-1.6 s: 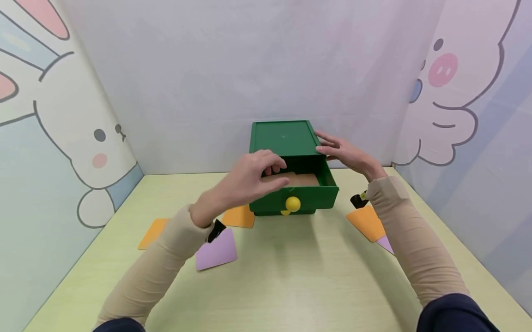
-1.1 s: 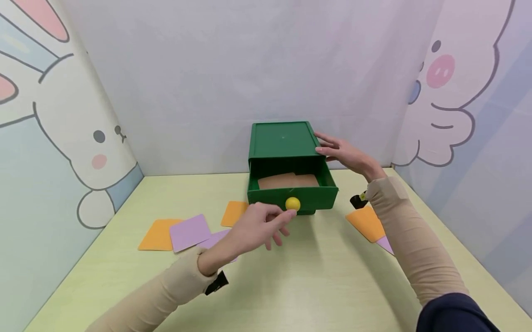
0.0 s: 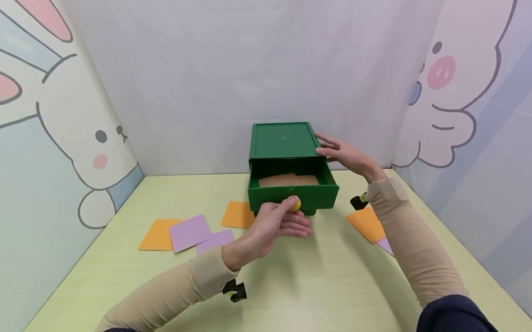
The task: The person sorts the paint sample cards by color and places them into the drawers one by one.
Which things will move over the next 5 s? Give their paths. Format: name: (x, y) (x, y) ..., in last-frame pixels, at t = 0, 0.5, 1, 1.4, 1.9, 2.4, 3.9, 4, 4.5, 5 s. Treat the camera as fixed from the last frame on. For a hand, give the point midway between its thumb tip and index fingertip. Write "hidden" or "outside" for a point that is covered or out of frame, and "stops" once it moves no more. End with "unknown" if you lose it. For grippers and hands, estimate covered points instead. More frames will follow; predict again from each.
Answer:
green top drawer with yellow knob: (293, 189) (291, 187) (290, 182) (289, 179) (288, 174) (288, 170) stops
left hand: (303, 208) (301, 204) (299, 196) (298, 190) (297, 184) (296, 179) (289, 201) (288, 204) (292, 193) (292, 197)

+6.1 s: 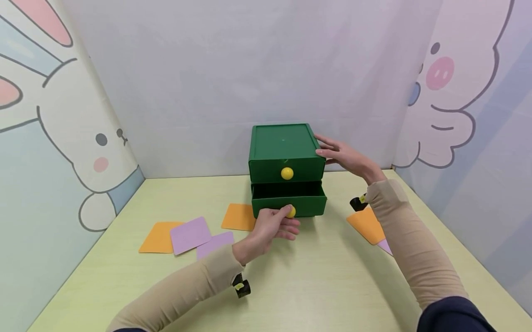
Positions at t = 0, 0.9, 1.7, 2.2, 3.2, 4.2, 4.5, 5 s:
green middle drawer with yellow knob: (288, 201) (291, 210) (291, 215) (293, 218) stops
purple paint sample card: (190, 235) (190, 235) (190, 235) (190, 235) (190, 235) (196, 235) (197, 234) (206, 221)
left hand: (294, 212) (298, 226) (300, 235) (300, 240) (267, 228) (196, 239) (195, 237) (207, 224)

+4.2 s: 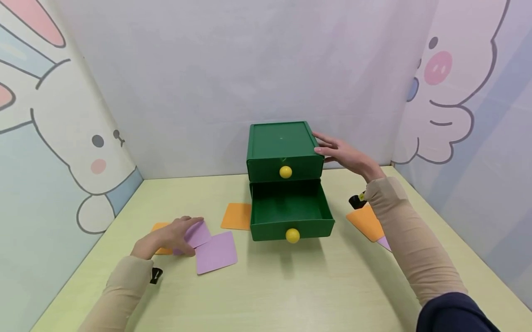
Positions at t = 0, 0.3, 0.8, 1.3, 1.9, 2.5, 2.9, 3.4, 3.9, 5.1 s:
purple paint sample card: (194, 235) (195, 234) (204, 221) (221, 211) (242, 204) (269, 201) (279, 200) (281, 200) (282, 211) (282, 211)
left hand: (195, 240) (194, 237) (206, 225) (222, 215) (243, 210) (270, 208) (280, 208) (283, 207) (277, 201) (218, 256)

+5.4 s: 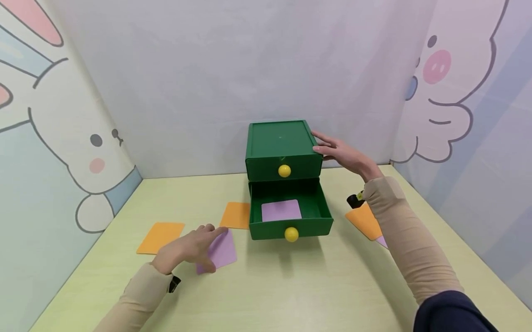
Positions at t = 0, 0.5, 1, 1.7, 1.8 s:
purple paint sample card: (219, 251) (219, 250) (219, 249) (225, 224) (226, 220)
left hand: (217, 254) (218, 253) (219, 249) (224, 229) (226, 224)

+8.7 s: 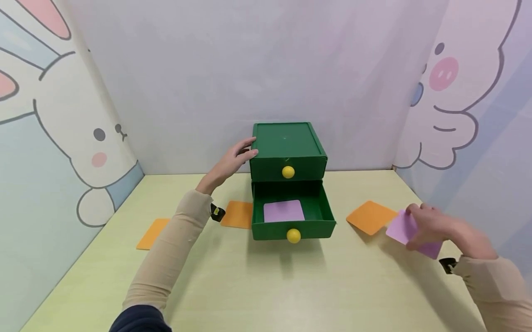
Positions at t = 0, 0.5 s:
purple paint sample card: (411, 233) (399, 217)
right hand: (413, 233) (397, 217)

